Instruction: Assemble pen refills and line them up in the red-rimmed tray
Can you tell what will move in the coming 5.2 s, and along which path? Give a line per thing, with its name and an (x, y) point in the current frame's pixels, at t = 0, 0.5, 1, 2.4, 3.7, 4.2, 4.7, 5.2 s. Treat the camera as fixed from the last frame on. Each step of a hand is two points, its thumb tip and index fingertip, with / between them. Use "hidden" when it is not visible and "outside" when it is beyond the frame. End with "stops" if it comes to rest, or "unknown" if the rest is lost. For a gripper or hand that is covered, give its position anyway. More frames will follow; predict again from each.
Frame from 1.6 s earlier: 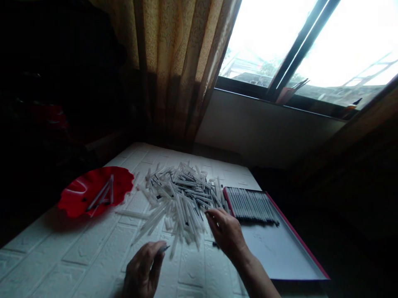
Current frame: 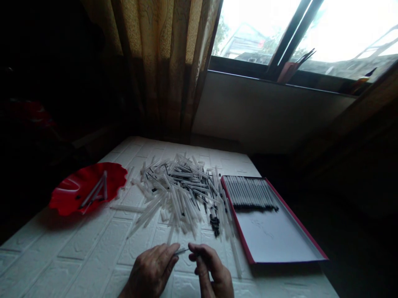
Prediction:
thin black ink refill: (184, 250) (186, 255) (187, 257) (201, 239) (179, 251) hidden hidden hidden
left hand: (176, 259)/(180, 247) (178, 260)/(182, 250) (179, 260)/(184, 251) (175, 253)/(178, 244) (165, 254)/(173, 245) (164, 253)/(174, 243) (169, 254)/(180, 247) (169, 255)/(179, 246)
right hand: (200, 257)/(192, 247) (200, 255)/(194, 246) (191, 260)/(187, 254) (203, 248)/(196, 237) (186, 258)/(178, 245) (193, 258)/(188, 254) (193, 257)/(189, 256) (195, 259)/(188, 251)

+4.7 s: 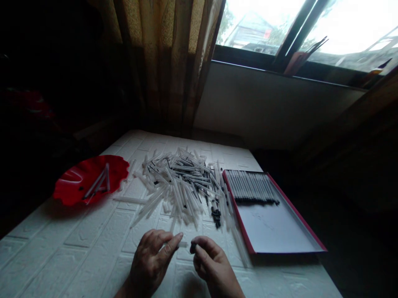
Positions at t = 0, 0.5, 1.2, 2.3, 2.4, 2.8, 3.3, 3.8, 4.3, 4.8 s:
right hand: (195, 246)/(191, 245) (198, 248)/(190, 241) (194, 248)/(191, 243) (194, 244)/(192, 254) (195, 243)/(193, 257) (196, 250)/(192, 247) stops

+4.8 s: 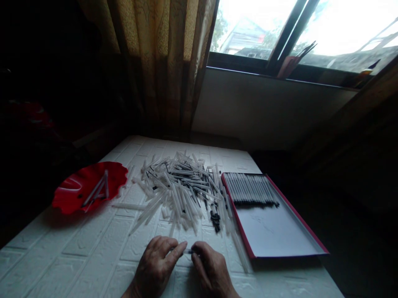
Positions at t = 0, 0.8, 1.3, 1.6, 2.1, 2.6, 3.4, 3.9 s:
translucent pen barrel: (186, 251) (185, 247) (198, 229) (198, 232) (194, 239) (192, 241) (197, 258) (193, 257)
black pen tip: (193, 252) (195, 250) (208, 239) (209, 241) hidden hidden hidden hidden
small clear end plug: hidden hidden hidden (161, 209) (169, 231) (171, 234) (182, 257) (179, 260)
left hand: (177, 253)/(187, 245) (178, 243)/(182, 234) (164, 213)/(161, 213) (160, 215)/(161, 213) (169, 236)/(169, 229) (171, 238)/(170, 232) (188, 256)/(185, 262) (186, 259)/(175, 277)
right hand: (196, 256)/(191, 254) (197, 251)/(192, 247) (209, 244)/(202, 234) (210, 244)/(203, 237) (205, 246)/(199, 242) (205, 248)/(198, 245) (211, 260)/(208, 263) (205, 259)/(209, 266)

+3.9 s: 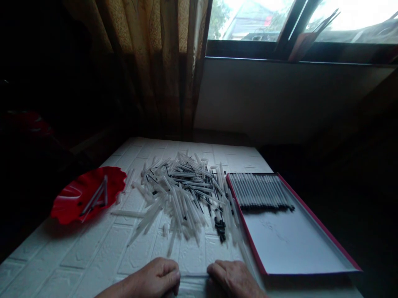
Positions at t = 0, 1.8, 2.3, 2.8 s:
translucent pen barrel: (193, 275) (268, 188) (261, 189) (262, 194)
right hand: (209, 273)/(214, 281) (267, 189)/(265, 190) (263, 191)/(260, 192) (231, 215)/(226, 206)

